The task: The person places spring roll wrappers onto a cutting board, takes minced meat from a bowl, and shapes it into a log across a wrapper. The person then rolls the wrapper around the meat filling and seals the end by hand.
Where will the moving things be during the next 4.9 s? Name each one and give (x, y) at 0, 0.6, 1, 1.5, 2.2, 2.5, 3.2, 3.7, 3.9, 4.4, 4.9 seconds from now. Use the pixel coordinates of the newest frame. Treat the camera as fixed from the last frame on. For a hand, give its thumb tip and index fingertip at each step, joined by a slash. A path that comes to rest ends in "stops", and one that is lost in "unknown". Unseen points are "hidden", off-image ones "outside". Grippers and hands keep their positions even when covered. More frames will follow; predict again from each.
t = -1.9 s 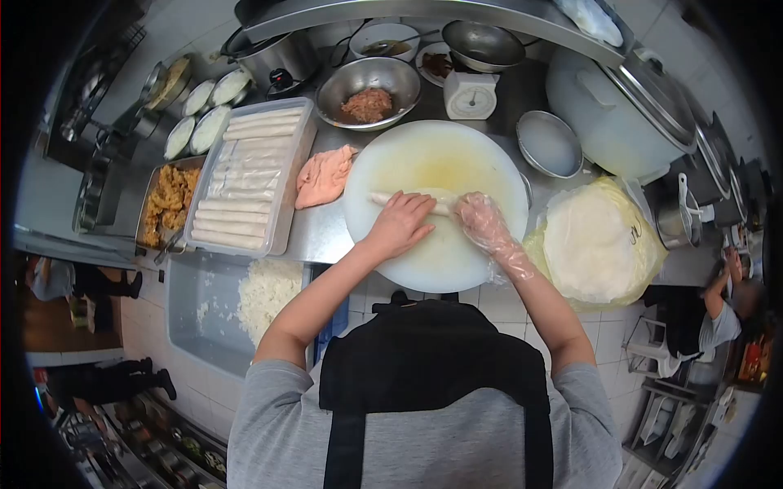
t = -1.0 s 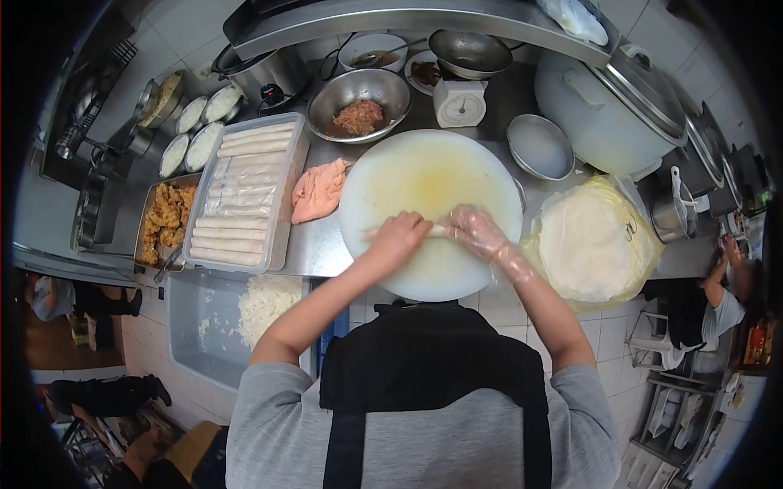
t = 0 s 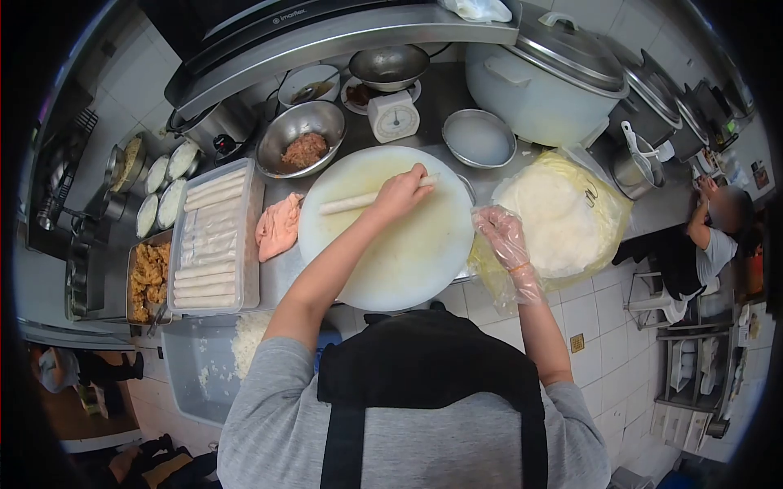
rolled spring roll: (373, 198) (409, 227) (409, 210) (414, 226) (410, 205) (410, 224) (377, 235) (331, 246) (309, 255) (305, 287) (263, 315)
left hand: (431, 193)/(423, 178) (445, 190)/(451, 178) (456, 185)/(456, 186) (473, 212)/(474, 191) (452, 190)/(434, 196) (458, 204)/(459, 196) (431, 200)/(437, 188) (369, 220)/(372, 209) (277, 216)/(289, 208) (271, 333)/(309, 293) (263, 290)/(265, 289)
right hand: (478, 222)/(477, 219) (425, 214)/(419, 179) (442, 192)/(436, 168) (422, 213)/(422, 179) (458, 205)/(453, 176) (431, 217)/(424, 186) (395, 219)/(394, 192) (332, 249)/(328, 219) (328, 242)/(307, 219) (313, 223)/(297, 221) (238, 281)/(223, 261)

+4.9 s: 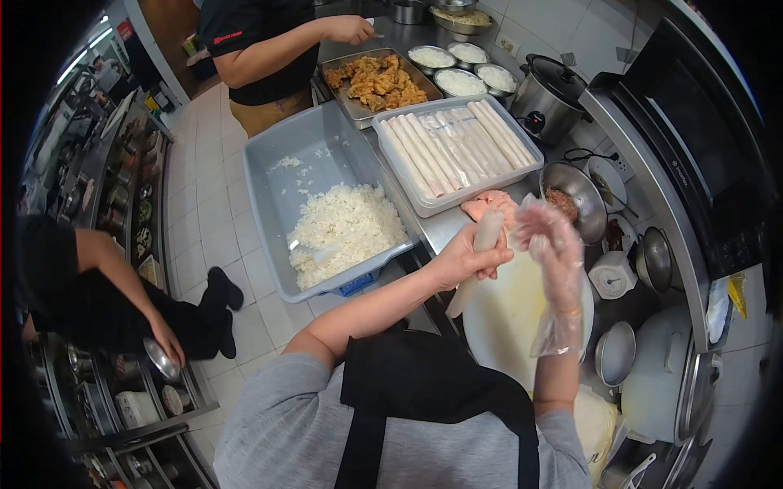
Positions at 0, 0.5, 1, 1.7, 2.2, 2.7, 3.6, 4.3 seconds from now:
rolled spring roll: (477, 259) (509, 248) (525, 248) (544, 277) (543, 297) (561, 273) (555, 278) (505, 224)
left hand: (509, 258)/(503, 255) (544, 242)/(524, 245) (548, 263)/(551, 252) (568, 299)/(575, 280) (594, 280)/(604, 264) (568, 288)/(564, 281) (568, 298)/(570, 292) (395, 165)/(415, 149)
right hand: (530, 242)/(530, 212) (527, 266)/(528, 246) (527, 266)/(538, 241) (539, 282)/(551, 256) (539, 301)/(517, 295) (552, 304)/(567, 282) (558, 304)/(565, 277) (492, 221)/(488, 203)

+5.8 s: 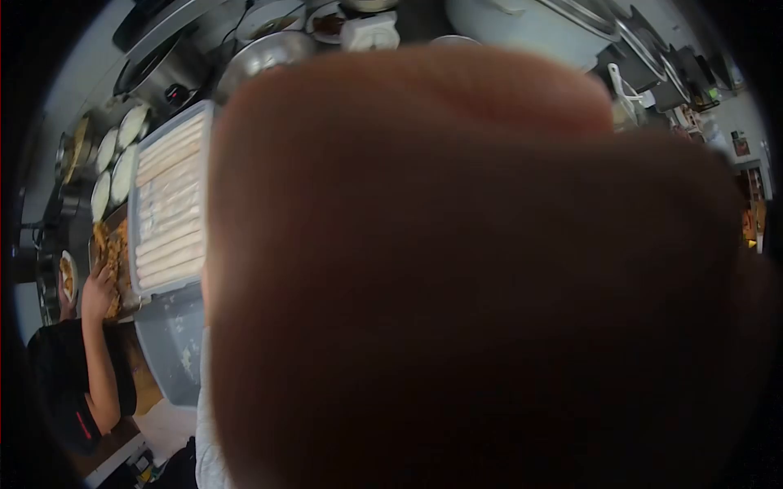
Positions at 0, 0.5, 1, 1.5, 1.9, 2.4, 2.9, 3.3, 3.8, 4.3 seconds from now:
creased round spring roll wrapper: (547, 152) (547, 152) (547, 152) (547, 152) (547, 152) (547, 152) (547, 152) (550, 148) (509, 95) (413, 177)
left hand: (578, 375)/(617, 375) (667, 357)/(686, 356) (570, 176)/(571, 159) (649, 206)/(642, 181) (679, 290)/(683, 260) (650, 279)/(667, 257) (537, 198)/(546, 178) (564, 182)/(560, 163) (493, 80)/(499, 80) (378, 150)/(382, 137)
right hand: (549, 158)/(549, 155) (562, 177)/(563, 167) (587, 164)/(580, 148) (580, 169)/(572, 155) (576, 180)/(571, 166) (580, 184)/(575, 171) (574, 186)/(573, 168) (579, 168)/(578, 160) (551, 157)/(555, 129) (468, 119)/(458, 94)

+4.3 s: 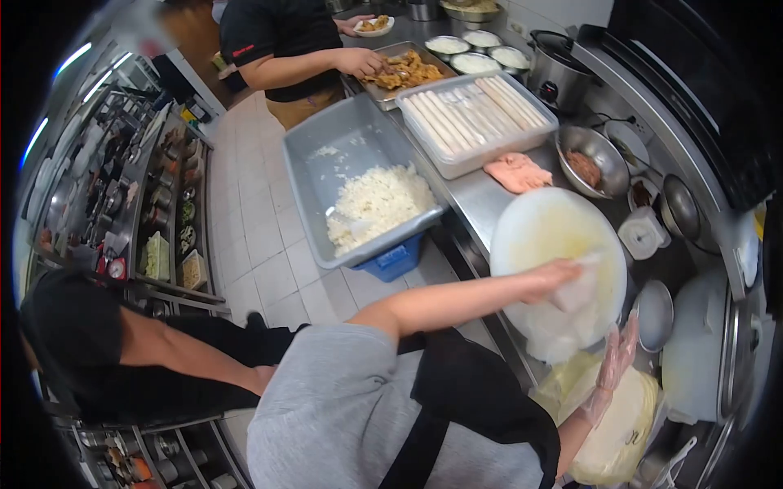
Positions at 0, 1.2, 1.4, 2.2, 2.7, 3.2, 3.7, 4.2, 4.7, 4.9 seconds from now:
creased round spring roll wrapper: (565, 306) (557, 276) (556, 269) (556, 262) (563, 275) (559, 279) (552, 266) (632, 258) (555, 276) (555, 281)
left hand: (580, 268)/(586, 270) (537, 220)/(543, 228) (529, 217)/(535, 225) (508, 284)/(520, 273) (518, 244)/(524, 236) (543, 239)/(541, 230) (526, 242)/(526, 214) (625, 249)/(648, 246) (532, 233)/(545, 223) (535, 237)/(549, 221)
right hand: (620, 329)/(633, 316) (598, 311)/(603, 301) (599, 298)/(605, 289) (597, 254)/(608, 247) (605, 307)/(610, 306) (557, 263)/(560, 255) (568, 270)/(576, 257) (648, 323)/(635, 303) (598, 323)/(601, 321) (589, 323)/(606, 317)

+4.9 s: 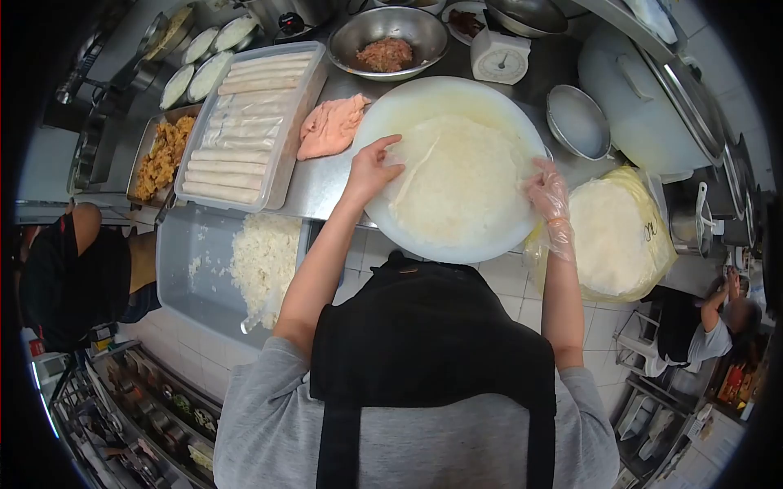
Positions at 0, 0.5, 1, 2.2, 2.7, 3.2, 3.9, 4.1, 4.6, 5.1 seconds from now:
creased round spring roll wrapper: (458, 181) (452, 183) (454, 180) (455, 175) (454, 175) (456, 178) (414, 164) (415, 178) (462, 199) (529, 209)
yellow plastic bag with wrapper stack: (607, 235) (607, 235) (607, 235) (607, 235) (607, 235) (607, 235) (607, 235) (607, 235) (607, 235) (629, 245)
left hand: (401, 171)/(399, 141) (395, 160)/(386, 131) (419, 195)/(423, 159) (380, 184)/(383, 173) (396, 185)/(395, 170) (429, 240)/(435, 223) (395, 188)/(383, 141) (419, 196)/(422, 146) (464, 182)/(467, 178) (533, 195)/(531, 189)
right hand: (525, 188)/(535, 164) (428, 212)/(432, 169) (502, 178)/(508, 150) (532, 180)/(536, 168) (505, 161)/(504, 144) (513, 180)/(522, 179) (437, 174)/(451, 175) (422, 186)/(433, 181) (548, 298)/(571, 270) (592, 270)/(592, 248)

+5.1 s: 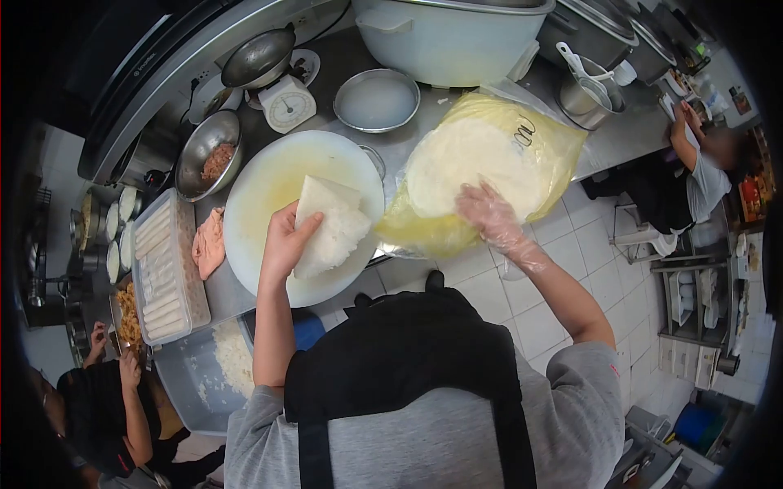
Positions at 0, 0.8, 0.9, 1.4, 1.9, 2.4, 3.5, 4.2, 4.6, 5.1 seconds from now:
creased round spring roll wrapper: (330, 225) (426, 149) (468, 141) hidden hidden hidden hidden hidden hidden hidden
yellow plastic bag with wrapper stack: (485, 171) (526, 92) (527, 86) (475, 180) (453, 189) stops
thin round spring roll wrapper: hidden hidden hidden (469, 170) (463, 172) (353, 196) (473, 157) (566, 175) (258, 247) (265, 233)
thin round spring roll wrapper: hidden hidden hidden hidden hidden (364, 202) (305, 221) (466, 144) stops
left hand: (321, 213)/(325, 207) (405, 128)/(414, 113) (452, 121)/(459, 112) (365, 167)/(379, 167) (335, 218)/(350, 210) (314, 205)/(321, 183) (245, 216)/(251, 218) (431, 161)/(444, 160) (229, 223)/(263, 195) (191, 265)/(214, 232)
right hand: (477, 219)/(457, 201) (557, 81)/(546, 73) (556, 79)/(546, 72) (472, 238)/(449, 199) (455, 194)/(458, 192) (351, 153)/(352, 153) (538, 128)/(538, 121) (564, 142)/(564, 123) (298, 188)/(292, 154) (302, 181)/(302, 153)

